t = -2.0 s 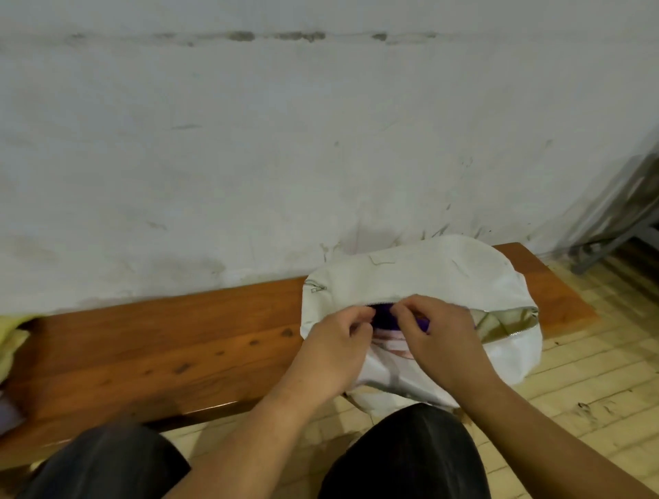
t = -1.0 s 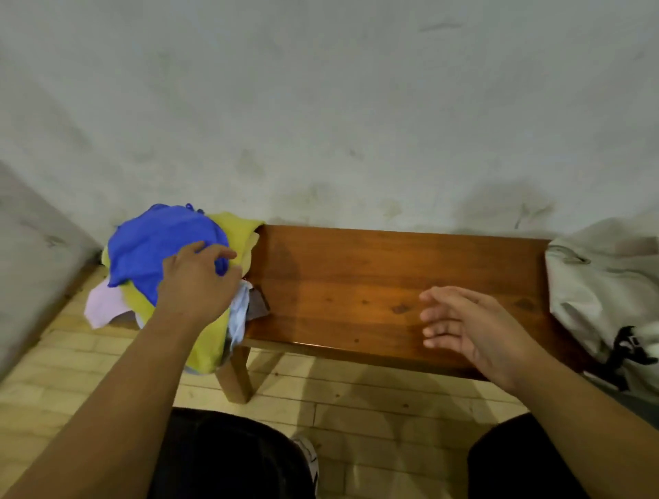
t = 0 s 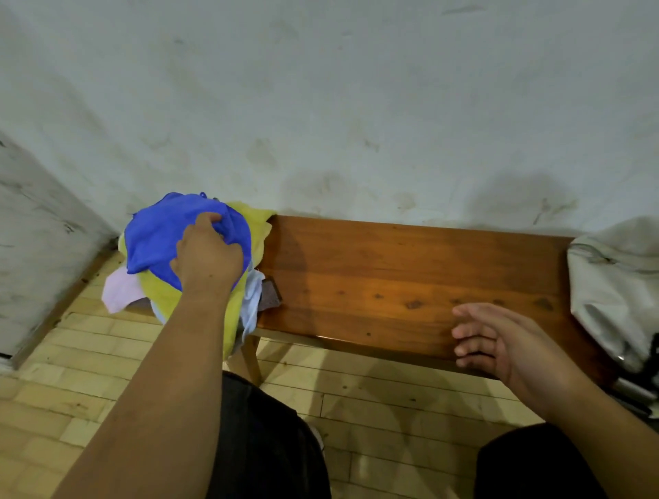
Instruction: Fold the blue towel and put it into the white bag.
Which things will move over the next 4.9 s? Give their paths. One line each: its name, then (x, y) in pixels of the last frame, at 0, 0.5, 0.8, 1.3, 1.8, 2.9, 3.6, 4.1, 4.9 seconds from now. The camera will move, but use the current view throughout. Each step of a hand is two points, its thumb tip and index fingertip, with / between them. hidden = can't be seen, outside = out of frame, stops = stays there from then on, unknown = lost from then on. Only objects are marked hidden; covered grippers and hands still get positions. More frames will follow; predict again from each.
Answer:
blue towel: (175, 235) (266, 231) (398, 267) (435, 288) (443, 305) (437, 307) (423, 298) stops
left hand: (230, 246)/(216, 218) (349, 239)/(346, 210) (438, 305)/(439, 273) (384, 290)/(374, 293) (377, 307)/(406, 306) (330, 315)/(346, 311) (388, 307)/(353, 241) (377, 317)/(358, 247) (345, 312)/(332, 264)
right hand: (468, 308)/(449, 314) (439, 311)/(428, 301) (438, 319)/(433, 299) (477, 290)/(469, 277) (473, 302)/(460, 307) (540, 336)/(551, 289) (471, 287)/(489, 256) (476, 280)/(472, 266) (497, 324)/(506, 288)

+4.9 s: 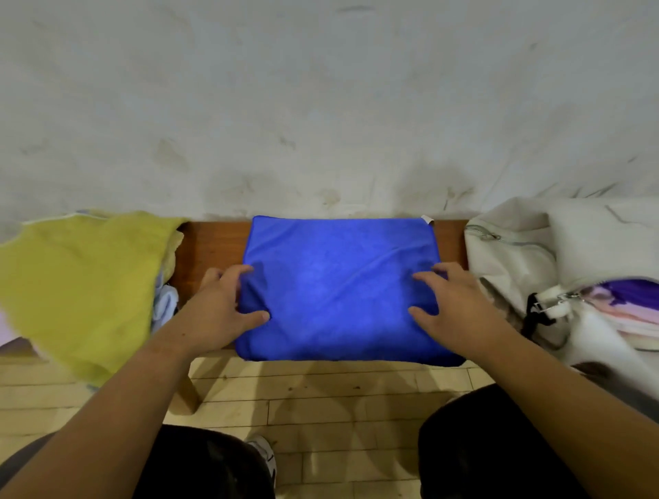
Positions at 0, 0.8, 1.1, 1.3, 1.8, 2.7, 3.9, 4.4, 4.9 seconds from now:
blue towel: (343, 288) (350, 307) (349, 296) (352, 287) (352, 282) (347, 319) (353, 312) (356, 315) (354, 310)
left hand: (268, 317)/(252, 269) (261, 362)/(251, 360) (229, 345)/(253, 325) (230, 355)/(251, 315) (245, 311)/(249, 310) (229, 299)/(224, 328) (250, 261)/(257, 255) (259, 263)/(259, 262) (252, 259)/(251, 260)
right hand: (410, 306)/(416, 272) (455, 354)/(457, 349) (468, 348)/(454, 323) (460, 342)/(464, 326) (474, 315)/(476, 315) (475, 312)/(467, 329) (437, 265)/(437, 268) (443, 263)/(441, 270) (446, 263)/(449, 269)

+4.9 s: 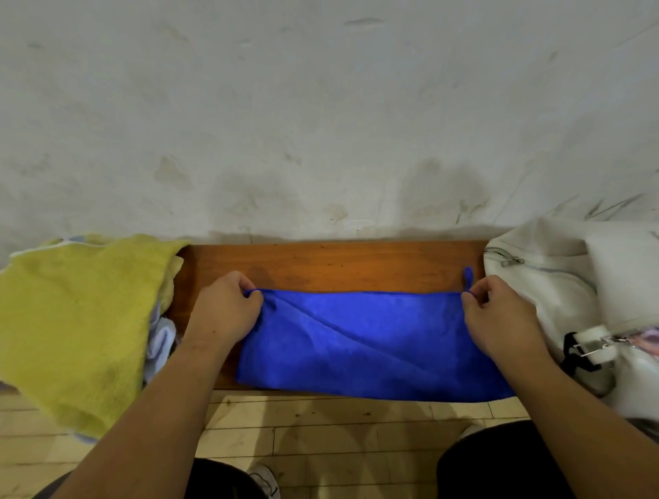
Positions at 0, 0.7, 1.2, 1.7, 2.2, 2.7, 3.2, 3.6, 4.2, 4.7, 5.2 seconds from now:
blue towel: (366, 344) (364, 334) (358, 311) (348, 306) (355, 315) (350, 313) (386, 317) (341, 315) (343, 319) (344, 328) (478, 377)
left hand: (255, 287)/(254, 289) (251, 280)/(252, 275) (235, 251)/(245, 253) (232, 257)/(236, 247) (302, 343)/(285, 294) (278, 328)/(259, 288) (324, 343)/(324, 312) (287, 297)/(280, 288) (287, 317)/(284, 291) (292, 318)/(284, 284) (412, 330)/(414, 332)
right hand: (467, 292)/(470, 299) (473, 278)/(475, 281) (482, 265)/(474, 265) (475, 267)/(479, 247) (435, 330)/(475, 341) (437, 325)/(442, 325) (493, 260)/(488, 257) (292, 355)/(293, 348) (370, 311)/(406, 290) (357, 310)/(357, 305) (505, 351)/(491, 326)

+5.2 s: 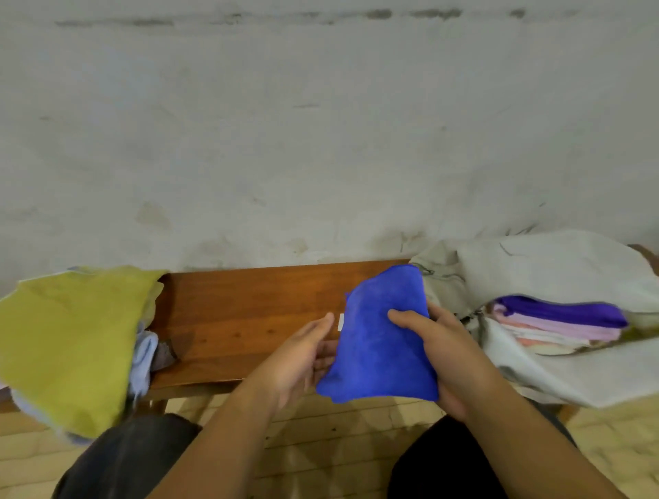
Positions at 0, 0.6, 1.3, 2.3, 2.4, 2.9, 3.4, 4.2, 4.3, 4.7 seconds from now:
blue towel: (381, 340) (536, 383) (567, 371) (561, 285) (568, 283) (553, 290) (540, 281) (525, 281) (519, 291) (523, 314)
left hand: (339, 314)/(346, 320) (490, 363)/(493, 317) (545, 360)/(546, 318) (554, 257)/(537, 217) (560, 258)/(552, 223) (536, 263)/(524, 259) (506, 236)/(507, 233) (496, 243)/(484, 245) (494, 255)/(480, 262) (532, 260)/(527, 256)
right hand: (388, 314)/(383, 302) (599, 362)/(574, 346) (611, 326)/(582, 314) (595, 242)/(589, 224) (603, 244)/(602, 229) (604, 247)/(605, 233) (602, 235)/(611, 208) (598, 251)/(602, 228) (595, 257)/(598, 236) (548, 279)/(536, 286)

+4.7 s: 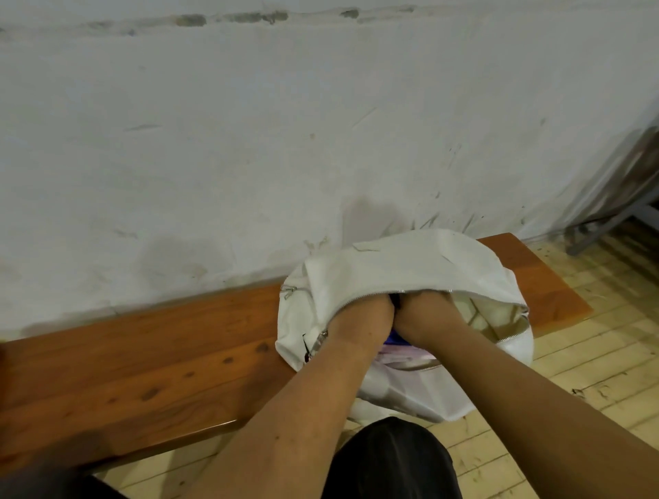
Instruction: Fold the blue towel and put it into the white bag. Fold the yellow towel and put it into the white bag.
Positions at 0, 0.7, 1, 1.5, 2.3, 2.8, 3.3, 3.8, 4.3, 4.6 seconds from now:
blue towel: (395, 327) (403, 334) (392, 336) (410, 319) stops
left hand: (375, 284)/(378, 276) (391, 276)/(390, 264) (377, 293)/(376, 282) (394, 349)/(393, 313) (104, 421)/(108, 390) outside outside outside (116, 394)/(115, 389) (143, 421)/(145, 417)
right hand: (393, 301)/(391, 305) (398, 294)/(398, 286) (391, 300)/(391, 281) (407, 338)/(394, 326) (131, 427)/(112, 407) (130, 436)/(117, 418) (135, 434)/(123, 424) (136, 434)/(124, 431) (118, 436)/(135, 371) (168, 415)/(163, 412)

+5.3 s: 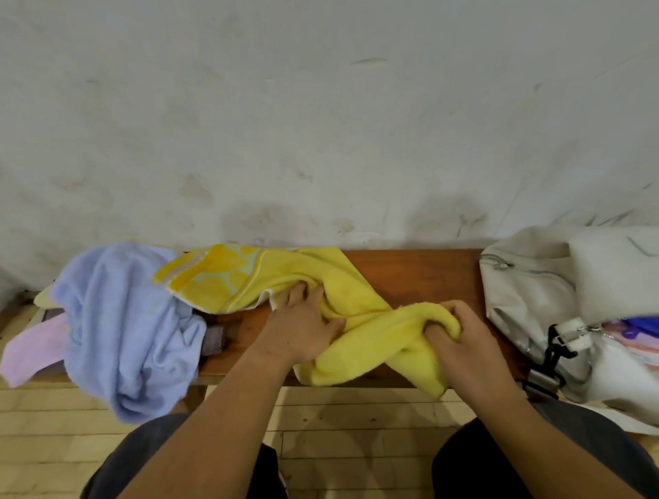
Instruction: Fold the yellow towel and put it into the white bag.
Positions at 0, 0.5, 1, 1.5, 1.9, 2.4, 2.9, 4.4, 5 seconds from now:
yellow towel: (329, 303) (378, 292) (361, 310) (380, 310) (381, 325) (324, 338) (295, 365) (338, 398) (319, 365)
left hand: (343, 318)/(322, 282) (399, 310)/(381, 325) (389, 386)/(390, 314) (327, 288)/(341, 274) (350, 359)/(348, 333) (260, 324)/(277, 344) (273, 409)/(274, 381) (245, 425)/(269, 416) (273, 422)/(285, 413)
right hand: (428, 322)/(422, 323) (462, 290)/(421, 296) (424, 301)/(388, 316) (433, 314)/(415, 307) (435, 316)/(435, 308) (388, 367)/(380, 361) (389, 415)/(393, 399) outside (445, 387)/(437, 377)

